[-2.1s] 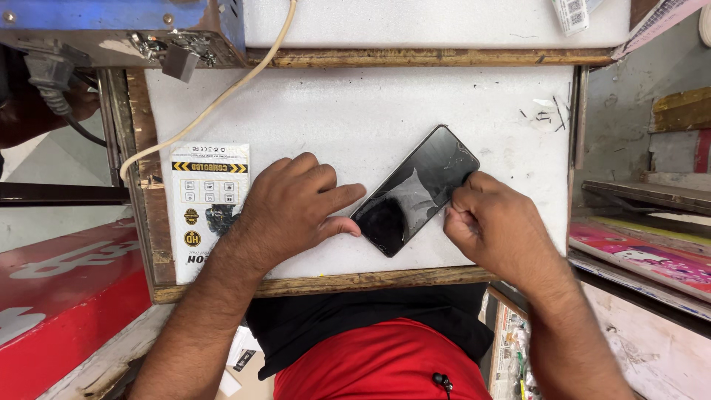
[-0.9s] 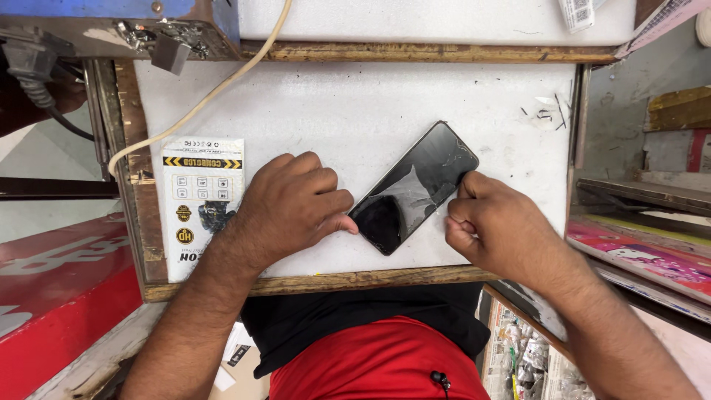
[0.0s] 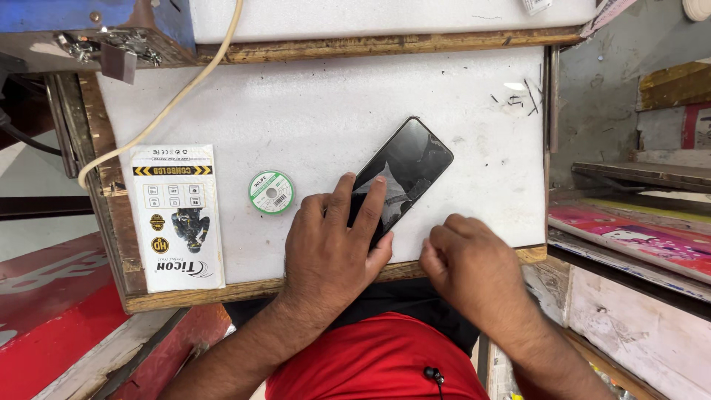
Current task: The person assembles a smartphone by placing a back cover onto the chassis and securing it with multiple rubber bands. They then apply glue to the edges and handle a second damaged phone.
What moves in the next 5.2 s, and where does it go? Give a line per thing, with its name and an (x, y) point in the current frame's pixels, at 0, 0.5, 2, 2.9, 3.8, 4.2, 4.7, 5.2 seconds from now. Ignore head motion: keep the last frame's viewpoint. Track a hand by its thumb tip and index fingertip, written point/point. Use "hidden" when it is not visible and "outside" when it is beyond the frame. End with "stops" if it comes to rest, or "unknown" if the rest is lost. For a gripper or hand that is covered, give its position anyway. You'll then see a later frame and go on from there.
black smartphone with cracked screen: (396, 180) (394, 180) (383, 176) (374, 167) (389, 169) stops
small green and white wire spool: (271, 192) (271, 192) (273, 193) (207, 225) (218, 235) (219, 222) (244, 181) (270, 187)
left hand: (386, 235)/(378, 180) (387, 236)/(375, 180) (300, 217)/(308, 189) (255, 245)/(243, 208) (383, 239)/(354, 180) (380, 235)/(349, 178) (378, 233)/(349, 175) (330, 228)/(312, 179)
right hand: (429, 244)/(443, 250) (447, 220)/(479, 237) (342, 244)/(347, 161) (386, 235)/(387, 188) (419, 205)/(419, 205) (423, 220)/(443, 231) (432, 299)/(444, 304) (462, 288)/(462, 271)

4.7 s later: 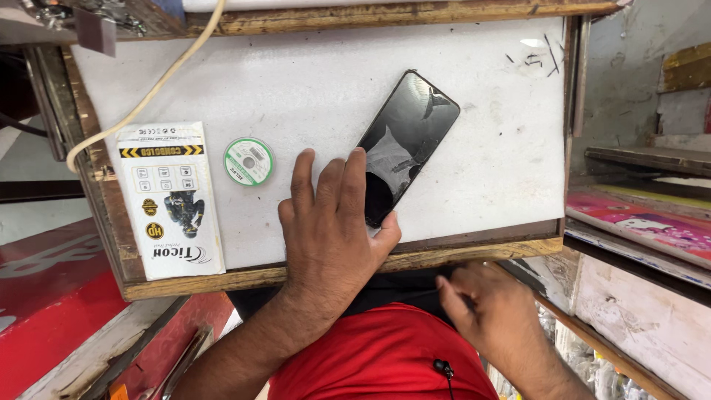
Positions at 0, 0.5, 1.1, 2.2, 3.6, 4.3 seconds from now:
small green and white wire spool: (249, 161) (275, 167) (263, 201) (181, 228) (212, 209) (211, 135)
left hand: (388, 216)/(358, 154) (338, 210)/(320, 158) (293, 220)/(291, 186) (315, 230)/(298, 180) (380, 215)/(359, 160) (273, 174)/(251, 122)
right hand: (443, 285)/(454, 290) (475, 273)/(474, 256) (360, 229)/(341, 142) (482, 205)/(467, 193) (426, 277)/(438, 285) (434, 248)/(443, 207)

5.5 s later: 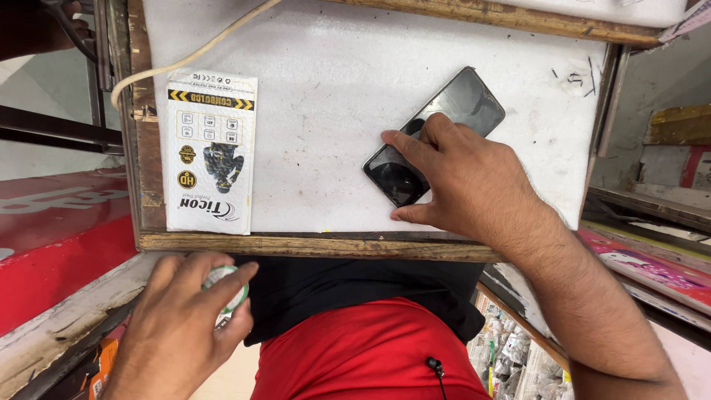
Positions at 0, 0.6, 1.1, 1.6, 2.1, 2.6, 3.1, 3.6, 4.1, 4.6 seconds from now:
black smartphone with cracked screen: (434, 138) (438, 142) (444, 144) (445, 145) (448, 143) (446, 146) (446, 146) (441, 144) (439, 142) (460, 127)
small green and white wire spool: (223, 291) (211, 241) (200, 193) (215, 199) (245, 215) (252, 191) (254, 212) (256, 233) hidden hidden
left hand: (248, 304)/(250, 261) (295, 211)/(277, 161) (422, 216)/(420, 155) (419, 215)/(418, 157) (419, 215)/(424, 153) (317, 215)/(298, 162) (286, 220)/(295, 187) (288, 252)/(298, 213) (277, 323)/(293, 280) (236, 296)/(249, 256)
right hand: (398, 222)/(388, 132) (489, 231)/(475, 223) (452, 209)/(473, 225) (455, 258)/(466, 265) (420, 322)/(434, 331) (575, 268)/(561, 276) (462, 232)/(472, 189) (399, 230)/(386, 141) (396, 226)/(385, 140) (398, 191)/(411, 105)

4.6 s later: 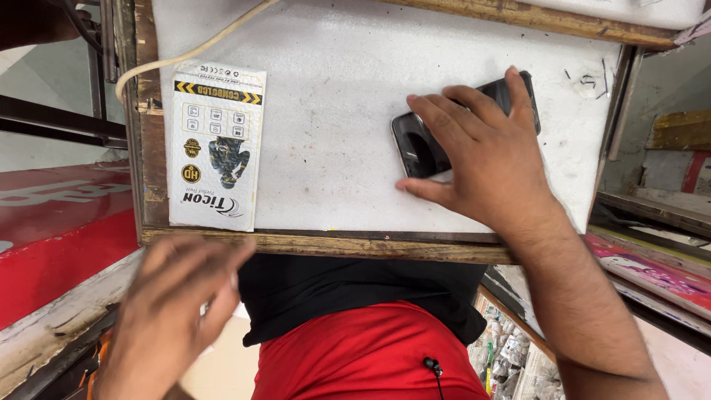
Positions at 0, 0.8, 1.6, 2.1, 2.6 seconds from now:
black smartphone with cracked screen: (465, 126) (468, 126) (467, 130) (467, 130) (491, 133)
left hand: (236, 291)/(250, 251) (234, 302)/(245, 272) (326, 197)/(321, 152) (355, 162)/(345, 137) (449, 208)/(458, 135)
right hand: (401, 189)/(417, 102) (409, 194)/(435, 114) (577, 231)/(554, 251) (489, 200)/(482, 196) (487, 221)/(502, 248)

